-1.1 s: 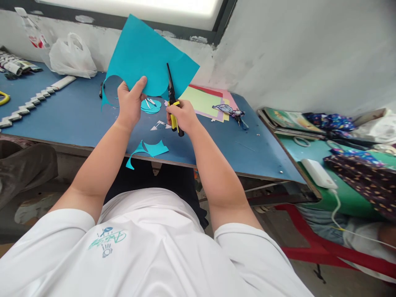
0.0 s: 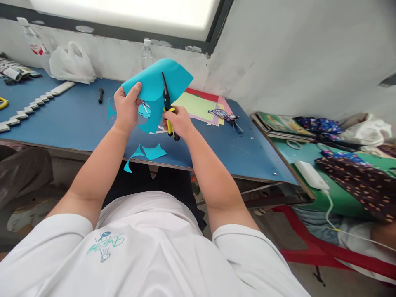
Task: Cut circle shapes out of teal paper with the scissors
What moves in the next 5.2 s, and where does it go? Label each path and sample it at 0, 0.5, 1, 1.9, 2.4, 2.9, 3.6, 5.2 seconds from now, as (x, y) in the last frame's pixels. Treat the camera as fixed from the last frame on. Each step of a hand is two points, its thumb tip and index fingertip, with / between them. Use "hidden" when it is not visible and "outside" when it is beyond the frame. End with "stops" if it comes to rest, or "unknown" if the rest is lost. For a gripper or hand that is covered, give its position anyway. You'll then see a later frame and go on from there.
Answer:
teal paper sheet: (156, 81) (154, 83) (152, 76) (152, 87) (150, 79) (141, 67) (145, 70) hidden
left hand: (141, 78)/(133, 96) (138, 78)/(130, 98) (137, 80)/(130, 96) (137, 80)/(129, 93) (139, 82)/(133, 74) (143, 86)/(140, 73) (148, 89)/(143, 79) unknown

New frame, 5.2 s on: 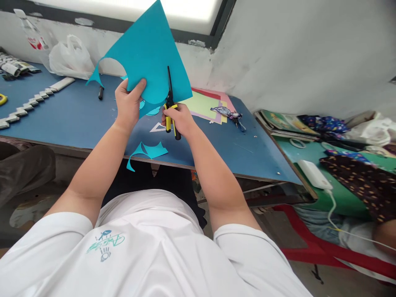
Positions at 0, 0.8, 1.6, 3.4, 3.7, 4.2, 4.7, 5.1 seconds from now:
teal paper sheet: hidden (149, 63) (161, 70) (171, 87) (170, 90) (170, 92) (168, 93) (168, 95)
black and yellow scissors: (170, 104) (169, 104) (174, 117) (174, 126) stops
right hand: (160, 111)/(165, 112) (161, 112)/(164, 114) (162, 119)/(164, 121) (163, 130)/(165, 132) (162, 132)/(164, 133) (162, 132)/(164, 134) stops

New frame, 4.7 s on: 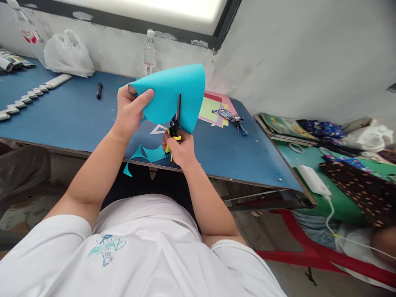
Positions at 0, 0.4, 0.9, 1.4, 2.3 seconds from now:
teal paper sheet: (171, 95) (170, 97) (169, 97) (167, 97) (176, 86)
left hand: (149, 93)/(141, 103) (147, 94)/(147, 101) (146, 92)/(145, 99) (145, 84)/(140, 98) (149, 93)/(139, 69)

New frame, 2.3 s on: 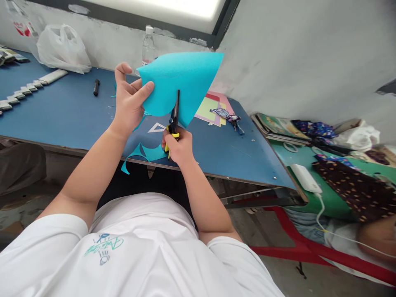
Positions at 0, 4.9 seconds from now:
teal paper sheet: (174, 84) (193, 120)
black and yellow scissors: (173, 126) (193, 166)
left hand: (147, 90)/(137, 66) (158, 159)/(182, 134)
right hand: (159, 129)/(165, 138) (171, 180)/(175, 178)

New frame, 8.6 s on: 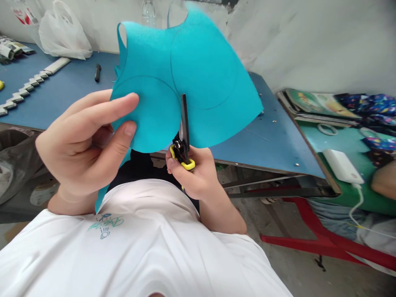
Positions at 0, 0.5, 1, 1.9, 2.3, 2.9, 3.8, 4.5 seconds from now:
teal paper sheet: hidden (164, 98) (167, 93) (171, 94) (159, 87) (173, 102) (179, 106) (175, 108)
black and yellow scissors: (182, 148) (181, 149) (180, 149) (177, 152) (173, 152) (176, 148) stops
right hand: (165, 162)/(167, 163) (164, 162)/(170, 167) (163, 161)/(168, 166) (156, 166)/(161, 163) (155, 176)/(155, 162) (153, 166)/(158, 161) stops

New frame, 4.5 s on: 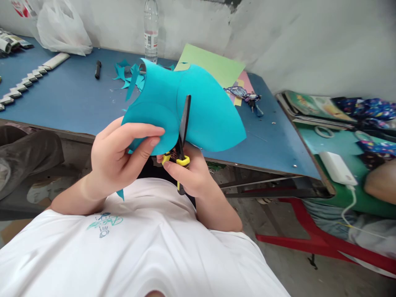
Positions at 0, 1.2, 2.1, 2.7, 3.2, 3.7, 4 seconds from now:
teal paper sheet: (179, 107) (186, 102) (180, 104) (166, 108) (170, 105) (172, 106) (168, 107)
left hand: (157, 141)/(162, 135) (157, 160)/(165, 109) (145, 157)/(149, 110) (146, 161)/(142, 99) (146, 166)/(138, 103) (139, 153)/(140, 96) (146, 163)/(134, 103)

